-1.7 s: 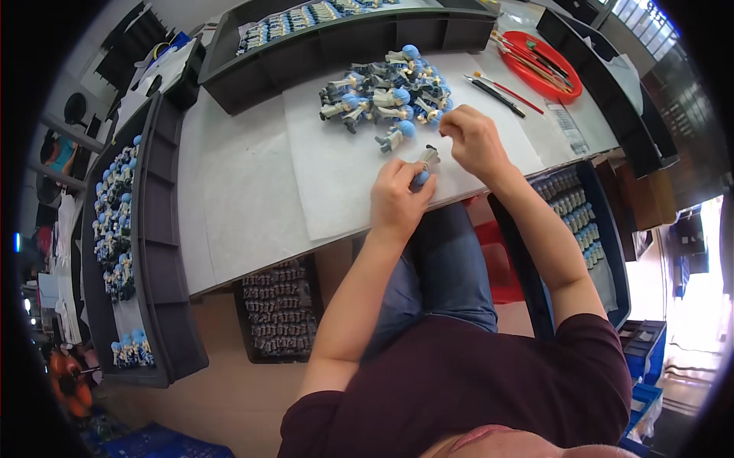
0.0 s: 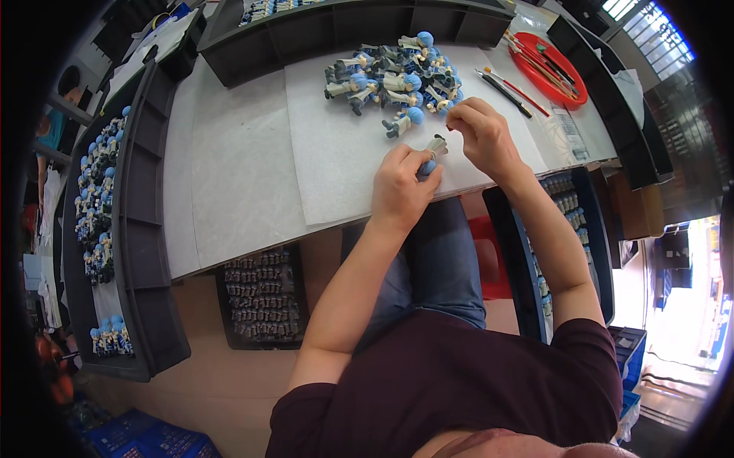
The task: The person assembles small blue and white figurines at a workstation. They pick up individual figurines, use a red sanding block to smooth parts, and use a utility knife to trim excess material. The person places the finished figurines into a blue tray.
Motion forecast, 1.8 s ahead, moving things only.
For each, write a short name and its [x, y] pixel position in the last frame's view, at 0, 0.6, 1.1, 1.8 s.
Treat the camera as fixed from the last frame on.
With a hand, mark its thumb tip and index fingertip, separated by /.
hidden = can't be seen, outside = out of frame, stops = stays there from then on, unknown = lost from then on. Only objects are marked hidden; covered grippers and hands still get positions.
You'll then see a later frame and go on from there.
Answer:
small red sanding block: [450, 126] [435, 140] hidden hidden
right hand: [457, 121]/[453, 118] [441, 143]/[437, 138] stops

